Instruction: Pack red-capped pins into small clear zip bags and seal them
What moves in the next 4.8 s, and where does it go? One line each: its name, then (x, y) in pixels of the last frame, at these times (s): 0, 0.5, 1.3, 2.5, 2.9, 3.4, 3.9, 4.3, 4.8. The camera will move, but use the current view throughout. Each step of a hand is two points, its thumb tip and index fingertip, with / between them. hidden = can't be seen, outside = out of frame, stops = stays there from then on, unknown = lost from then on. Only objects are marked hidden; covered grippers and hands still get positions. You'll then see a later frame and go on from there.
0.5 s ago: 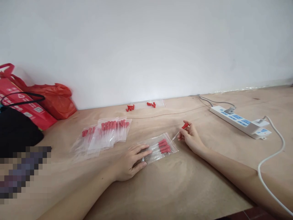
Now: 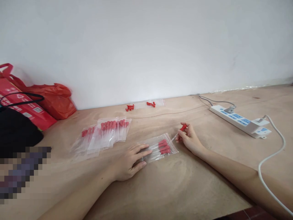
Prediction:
clear zip bag of red-capped pins: (158, 149) (159, 148) (158, 147) (151, 133) (152, 130) stops
left hand: (144, 163)/(153, 152) (144, 163)/(152, 152) (144, 163)/(153, 153) (152, 144)/(152, 138) (148, 141)/(149, 138) (144, 141)/(147, 141) (143, 141)/(146, 140) (144, 140)/(146, 141) (146, 140)/(148, 140)
right hand: (177, 129)/(181, 125) (179, 128)/(183, 125) (166, 142)/(164, 143) (158, 141)/(161, 141) (160, 141)/(161, 138) (163, 137)/(163, 137) (163, 137)/(164, 137) (164, 136)/(166, 138) (162, 137)/(166, 139)

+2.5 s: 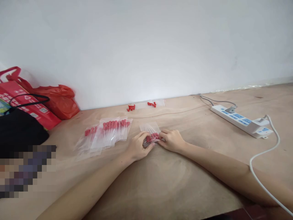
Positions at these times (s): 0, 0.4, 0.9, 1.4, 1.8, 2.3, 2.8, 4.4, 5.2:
clear zip bag of red-capped pins: (151, 133) (152, 129) (152, 129) (152, 129) (152, 129) (153, 129) (152, 127) (171, 120) (173, 120)
left hand: (152, 143)/(152, 138) (149, 141)/(149, 137) (144, 140)/(147, 140) (143, 140)/(146, 139) (144, 140)/(146, 140) (146, 139)/(148, 139) (146, 139)/(148, 138) unknown
right hand: (158, 140)/(161, 140) (161, 140)/(161, 138) (163, 136)/(163, 136) (164, 136)/(164, 137) (164, 136)/(166, 137) (163, 137)/(166, 138) (150, 139)/(152, 139) (178, 125)/(178, 126) (173, 129)/(171, 128)

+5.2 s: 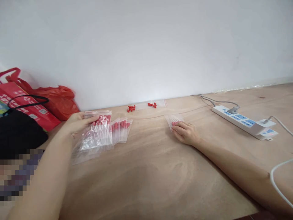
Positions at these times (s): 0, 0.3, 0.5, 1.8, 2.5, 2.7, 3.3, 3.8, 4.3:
clear zip bag of red-capped pins: hidden (134, 120) (152, 131) (150, 130) (150, 129) (151, 127) (154, 128) stops
right hand: (174, 131)/(172, 129) (159, 135)/(161, 120) (158, 133)/(157, 121) (160, 138)/(160, 137) (158, 136)/(158, 137) (159, 135)/(160, 136) (156, 138)/(155, 137) (156, 140)/(155, 141) (156, 138)/(154, 138)

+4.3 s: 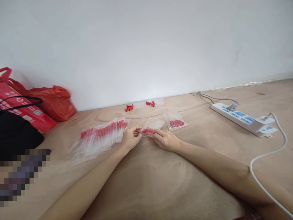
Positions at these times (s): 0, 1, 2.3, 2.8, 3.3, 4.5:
left hand: (140, 134)/(143, 130) (141, 133)/(144, 132) (142, 135)/(144, 135) (145, 135)/(147, 134) (150, 137)/(153, 136) (149, 137)/(151, 136)
right hand: (154, 138)/(152, 137) (155, 133)/(156, 135) (161, 132)/(157, 134) (160, 132)/(159, 134) (156, 135)/(154, 135) (156, 134)/(155, 135)

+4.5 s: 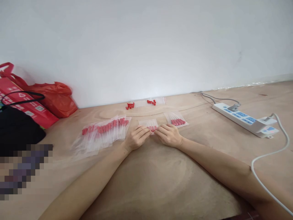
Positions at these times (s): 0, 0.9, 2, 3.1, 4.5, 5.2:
clear zip bag of red-capped pins: (149, 126) (166, 120) (164, 120) (163, 118) stops
clear zip bag of red-capped pins: (119, 127) (117, 126) (121, 119) (148, 129) (147, 127) (146, 126)
left hand: (150, 135)/(152, 134) (128, 131)/(124, 122) (120, 116)/(119, 117) (143, 137)/(146, 132) (141, 137)/(140, 139) (152, 135)/(154, 135)
right hand: (157, 133)/(156, 134) (175, 124)/(173, 125) (169, 128)/(169, 128) (158, 134)/(155, 135) (160, 133)/(161, 135) (156, 133)/(157, 134)

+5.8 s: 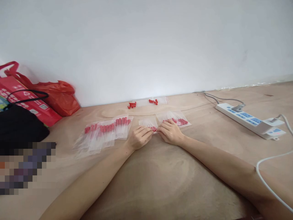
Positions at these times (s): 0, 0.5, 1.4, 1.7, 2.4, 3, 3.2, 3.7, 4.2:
clear zip bag of red-capped pins: (148, 125) (148, 125) (149, 125) (149, 126) (177, 116) stops
clear zip bag of red-capped pins: (121, 127) (121, 127) (121, 127) (121, 127) (121, 124) (123, 124) (125, 120) (145, 131) (142, 130)
left hand: (152, 134)/(154, 133) (152, 135)/(154, 134) (148, 135)/(149, 135) (143, 136)/(145, 136) (135, 128)/(130, 122) (128, 117)/(126, 114) (129, 114)/(130, 111) (149, 136)/(150, 139) (144, 139)/(148, 137)
right hand: (158, 131)/(158, 132) (159, 131)/(158, 133) (159, 131)/(158, 133) (158, 131)/(158, 133) (188, 120)/(187, 120) (184, 124)/(186, 123) (182, 126)/(183, 126) (159, 132)/(156, 128) (157, 130)/(155, 131)

